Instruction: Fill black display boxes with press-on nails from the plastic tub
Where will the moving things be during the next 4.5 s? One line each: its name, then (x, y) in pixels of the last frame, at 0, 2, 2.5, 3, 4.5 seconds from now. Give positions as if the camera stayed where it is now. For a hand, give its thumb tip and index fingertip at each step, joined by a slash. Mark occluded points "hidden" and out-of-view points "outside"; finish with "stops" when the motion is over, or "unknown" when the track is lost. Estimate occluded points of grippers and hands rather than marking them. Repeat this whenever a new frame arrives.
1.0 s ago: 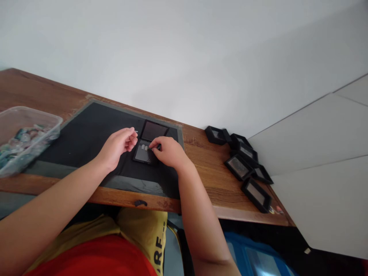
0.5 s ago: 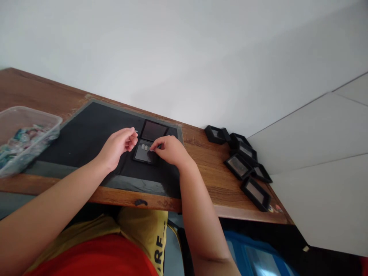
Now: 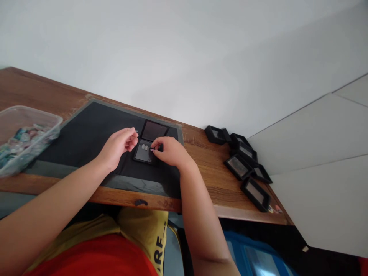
blue patterned press-on nail: hidden hidden hidden (78, 129) (160, 147)
right hand: (155, 151)/(151, 149) (152, 149)/(151, 143) (151, 149)/(152, 142) (152, 145)/(152, 140) (160, 150)/(159, 144)

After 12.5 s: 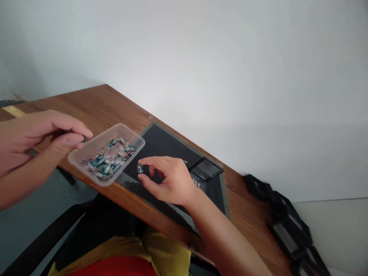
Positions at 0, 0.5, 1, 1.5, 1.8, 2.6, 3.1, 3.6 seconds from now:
teal green press-on nail: hidden (124, 166) (193, 223) (205, 228) (204, 215) (202, 193) stops
right hand: (141, 174)/(138, 164) (137, 158)/(138, 153) (185, 231)/(180, 217) (203, 234)/(197, 224) (203, 205)/(205, 208) (201, 190)/(199, 191) (211, 191)/(208, 191) (211, 190)/(210, 193)

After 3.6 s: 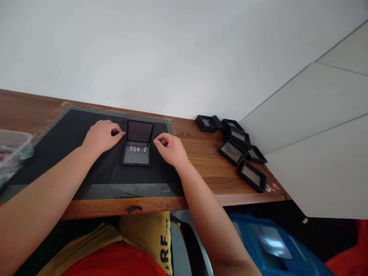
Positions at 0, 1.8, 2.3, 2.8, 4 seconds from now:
small gray press-on nail: (124, 133) (125, 135) (120, 127) (124, 132) (142, 149)
left hand: (124, 132)/(121, 136) (124, 134)/(122, 133) (121, 127)/(117, 129) (124, 133)/(119, 133) (133, 132)/(124, 144)
right hand: (155, 141)/(156, 144) (152, 143)/(152, 143) (155, 141)/(155, 143) (152, 139)/(151, 140) (142, 150)/(142, 146)

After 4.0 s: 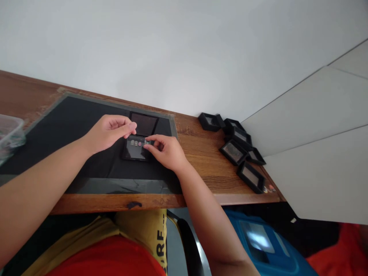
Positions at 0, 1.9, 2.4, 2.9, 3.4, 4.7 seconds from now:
pale glittery press-on nail: hidden hidden hidden hidden (75, 126) (139, 140)
left hand: (137, 125)/(126, 138) outside unknown
right hand: (144, 145)/(144, 140) (166, 123)/(161, 136) (165, 125)/(161, 138) (158, 131)/(161, 141) (158, 132)/(160, 141) (139, 142)/(139, 141)

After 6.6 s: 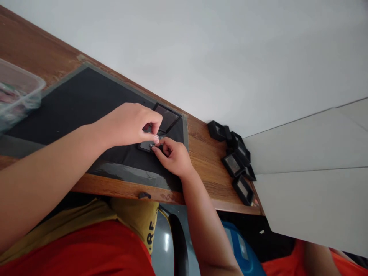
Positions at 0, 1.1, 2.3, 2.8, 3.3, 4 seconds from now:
pale glittery press-on nail: (156, 143) (156, 144) (171, 140) (171, 139) (172, 140) (151, 136)
left hand: (155, 137)/(149, 135) (155, 142)/(156, 139) (171, 139)/(173, 141) (171, 137)/(172, 133) (171, 137)/(169, 137) (150, 138)/(149, 134)
right hand: (153, 148)/(156, 149) (154, 148)/(156, 144) (171, 141)/(170, 146) (176, 140)/(173, 145) (175, 139)/(172, 145) (181, 130)/(174, 129)

